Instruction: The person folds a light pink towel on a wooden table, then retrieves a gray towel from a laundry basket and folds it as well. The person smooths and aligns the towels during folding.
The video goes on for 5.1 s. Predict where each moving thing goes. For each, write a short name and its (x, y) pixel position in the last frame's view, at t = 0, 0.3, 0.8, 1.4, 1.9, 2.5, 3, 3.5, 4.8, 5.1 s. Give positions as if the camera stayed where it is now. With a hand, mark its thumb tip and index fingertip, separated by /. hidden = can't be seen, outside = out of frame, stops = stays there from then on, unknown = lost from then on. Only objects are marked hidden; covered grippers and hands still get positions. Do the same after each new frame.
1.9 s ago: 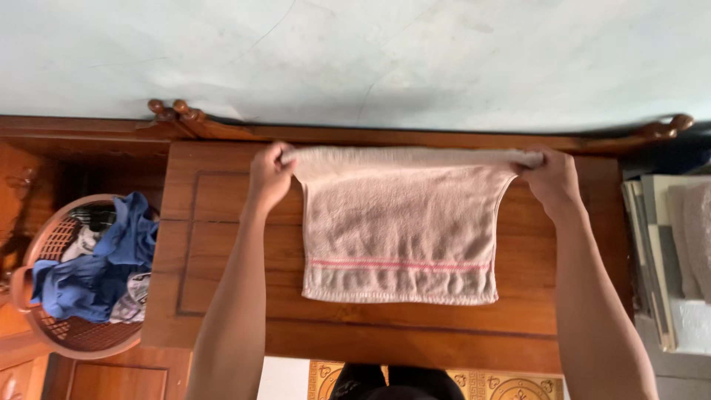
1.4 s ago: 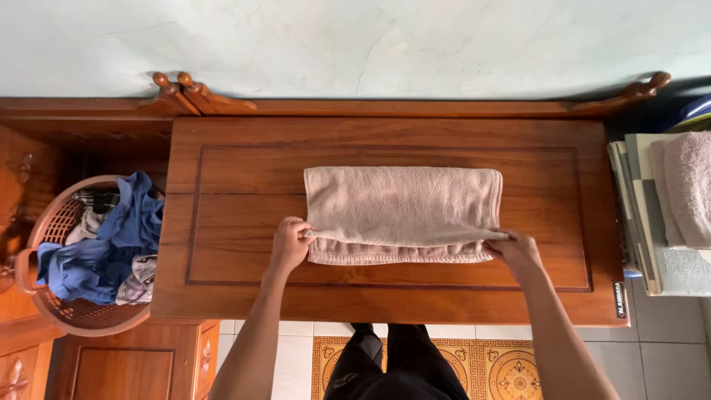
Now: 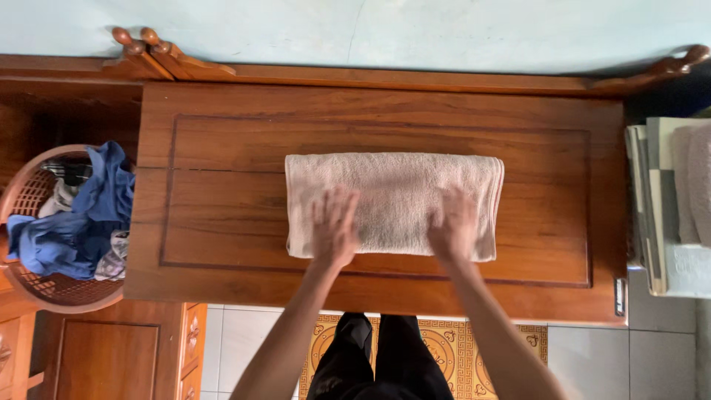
light pink towel with red stripe: (393, 206) (393, 206) (393, 206) (393, 206) (393, 206) (393, 206) (393, 206) (393, 206) (388, 237) (384, 200)
left hand: (348, 222)/(353, 190) (369, 224)/(361, 190) (367, 196)/(364, 169) (335, 196)/(320, 169) (343, 195)/(330, 166) (368, 201)/(364, 177) (376, 215)/(364, 192) (317, 209)/(307, 183) (310, 205)/(303, 191) (305, 167)/(301, 154)
right hand: (434, 211)/(441, 186) (407, 219)/(417, 189) (385, 192)/(390, 167) (437, 185)/(441, 153) (451, 179)/(467, 155) (418, 203)/(426, 176) (402, 232)/(415, 205) (447, 211)/(456, 192) (453, 193)/(454, 181) (476, 148)/(469, 151)

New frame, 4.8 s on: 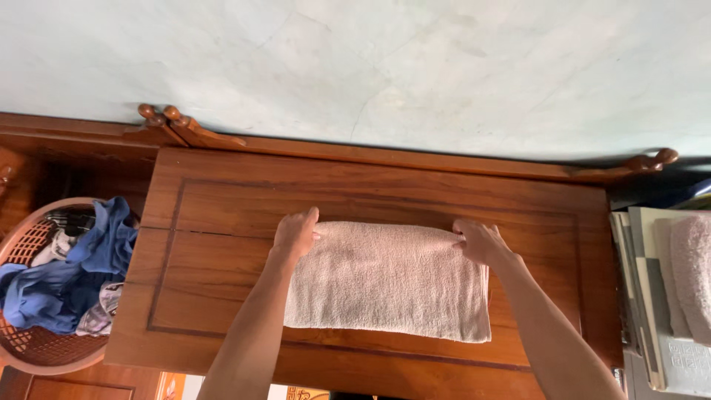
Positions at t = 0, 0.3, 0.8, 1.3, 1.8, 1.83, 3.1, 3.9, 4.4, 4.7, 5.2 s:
light pink towel with red stripe: (389, 278) (392, 241) (385, 194) (355, 239) (355, 239) (355, 239) (355, 239) (355, 239) (355, 239) (349, 242) (340, 270)
left hand: (316, 235)/(312, 221) (320, 199)/(318, 186) (300, 231)/(304, 228) (323, 235)/(322, 209) (318, 235)/(317, 207) (319, 234)/(317, 206) (312, 238)/(314, 210) (309, 239)/(310, 211) (309, 241)/(309, 213) (309, 241)/(307, 210) (320, 216)/(306, 188)
right hand: (453, 245)/(455, 234) (480, 207)/(473, 209) (477, 231)/(465, 231) (385, 249)/(384, 227) (419, 240)/(431, 217) (421, 239)/(437, 216) (424, 237)/(428, 214) (370, 216)/(368, 193) (408, 223)/(420, 199) (359, 232)/(365, 208) (355, 281)/(380, 286)

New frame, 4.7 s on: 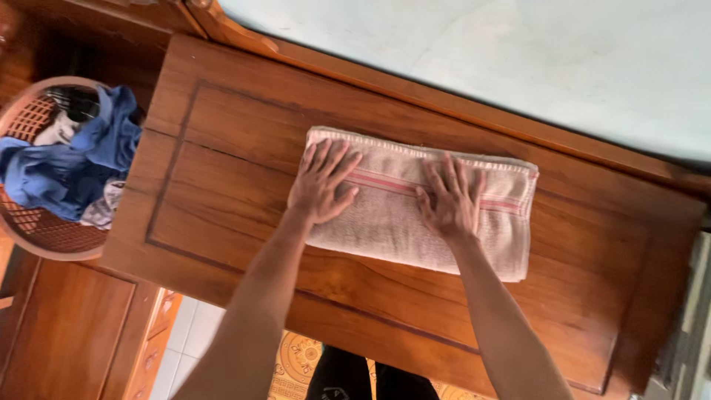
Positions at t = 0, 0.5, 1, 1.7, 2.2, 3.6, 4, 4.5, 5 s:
light pink towel with red stripe: (414, 206) (399, 238) (394, 241) (394, 241) (391, 250) (430, 212) (431, 230) (426, 237) (415, 238)
left hand: (357, 192)/(358, 156) (372, 164)/(359, 128) (370, 176)/(365, 142) (386, 203)/(381, 171) (353, 171)/(327, 152) (379, 170)/(383, 163) (363, 232)/(373, 234) (364, 255)/(354, 229) (406, 257)/(403, 215)
right hand: (419, 189)/(428, 160) (407, 245)/(433, 252) (424, 155)/(438, 132) (414, 193)/(419, 162) (438, 175)/(455, 167) (505, 189)/(510, 166) (486, 255)/(481, 246) (457, 271)/(468, 254) (458, 263)/(478, 230)

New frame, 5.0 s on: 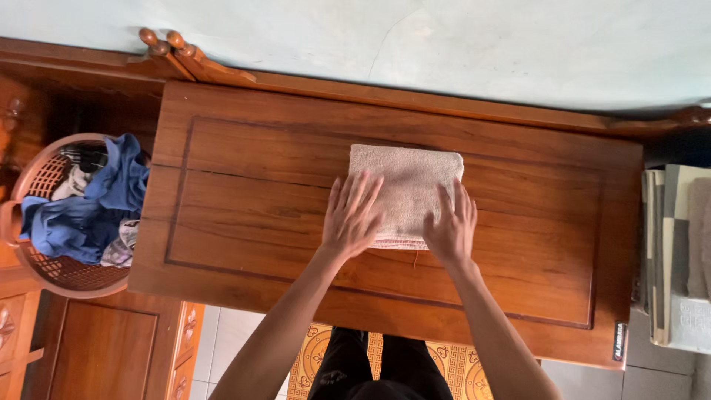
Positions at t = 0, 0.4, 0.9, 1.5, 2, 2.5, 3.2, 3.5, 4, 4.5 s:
light pink towel with red stripe: (403, 198) (403, 198) (403, 198) (403, 198) (403, 198) (403, 198) (403, 198) (376, 191) (405, 159) (401, 168)
left hand: (385, 212)/(375, 174) (394, 198)/(387, 160) (391, 202)/(381, 164) (365, 167)/(354, 131) (322, 153)/(342, 124) (328, 137)/(340, 133) (367, 162)/(363, 133) (351, 160)/(359, 139) (349, 133)/(358, 119) (385, 241)/(379, 223)
right hand: (430, 211)/(441, 179) (409, 200)/(425, 174) (411, 163)/(421, 138) (400, 163)/(415, 139) (393, 162)/(406, 137) (393, 161)/(404, 135) (383, 157)/(403, 129) (406, 159)/(406, 141) (444, 131)/(442, 126) (451, 218)/(444, 203)

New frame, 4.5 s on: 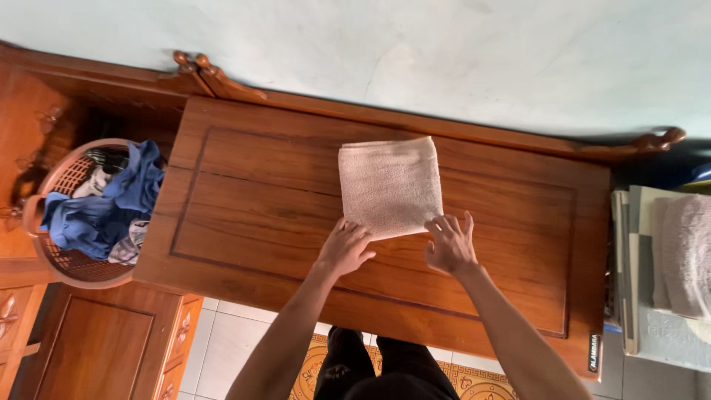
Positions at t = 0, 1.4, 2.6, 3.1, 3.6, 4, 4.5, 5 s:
light pink towel with red stripe: (390, 188) (391, 191) (391, 191) (412, 224) (412, 205) stops
left hand: (372, 254)/(368, 237) (371, 190)/(362, 167) (375, 196)/(353, 178) (384, 195)/(375, 174) (383, 199)/(376, 178) (384, 195)/(377, 172) (386, 190)/(378, 168) (384, 189)/(375, 167)
right hand: (433, 239)/(428, 225) (399, 171)/(412, 150) (424, 186)/(446, 168) (417, 206)/(422, 204) (410, 182)/(420, 168) (435, 186)/(443, 169) (438, 195)/(445, 177) (445, 200)/(451, 180)

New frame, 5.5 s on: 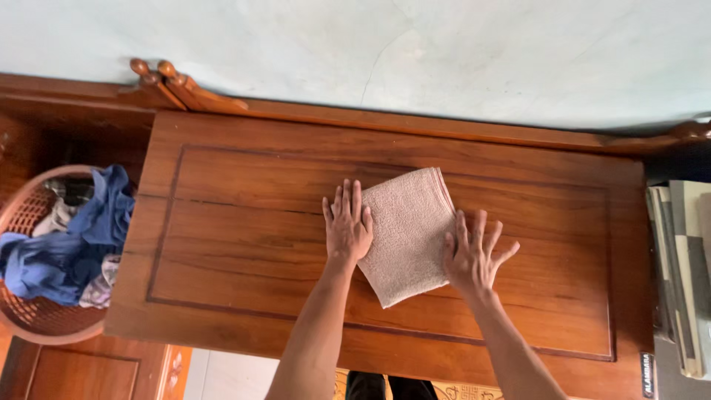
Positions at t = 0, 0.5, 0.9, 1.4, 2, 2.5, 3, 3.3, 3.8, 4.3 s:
light pink towel with red stripe: (409, 236) (418, 224) (427, 225) (432, 225) (436, 257) (650, 339) outside outside outside outside
left hand: (367, 208)/(355, 181) (374, 210)/(366, 184) (389, 225)/(392, 197) (386, 200)/(375, 187) (389, 204)/(374, 206) (507, 230)/(464, 207) outside outside outside outside
right hand: (449, 234)/(460, 210) (437, 243)/(439, 213) (409, 224)/(417, 196) (469, 228)/(502, 214) (476, 228)/(479, 231) (686, 263)/(665, 239) outside outside outside outside

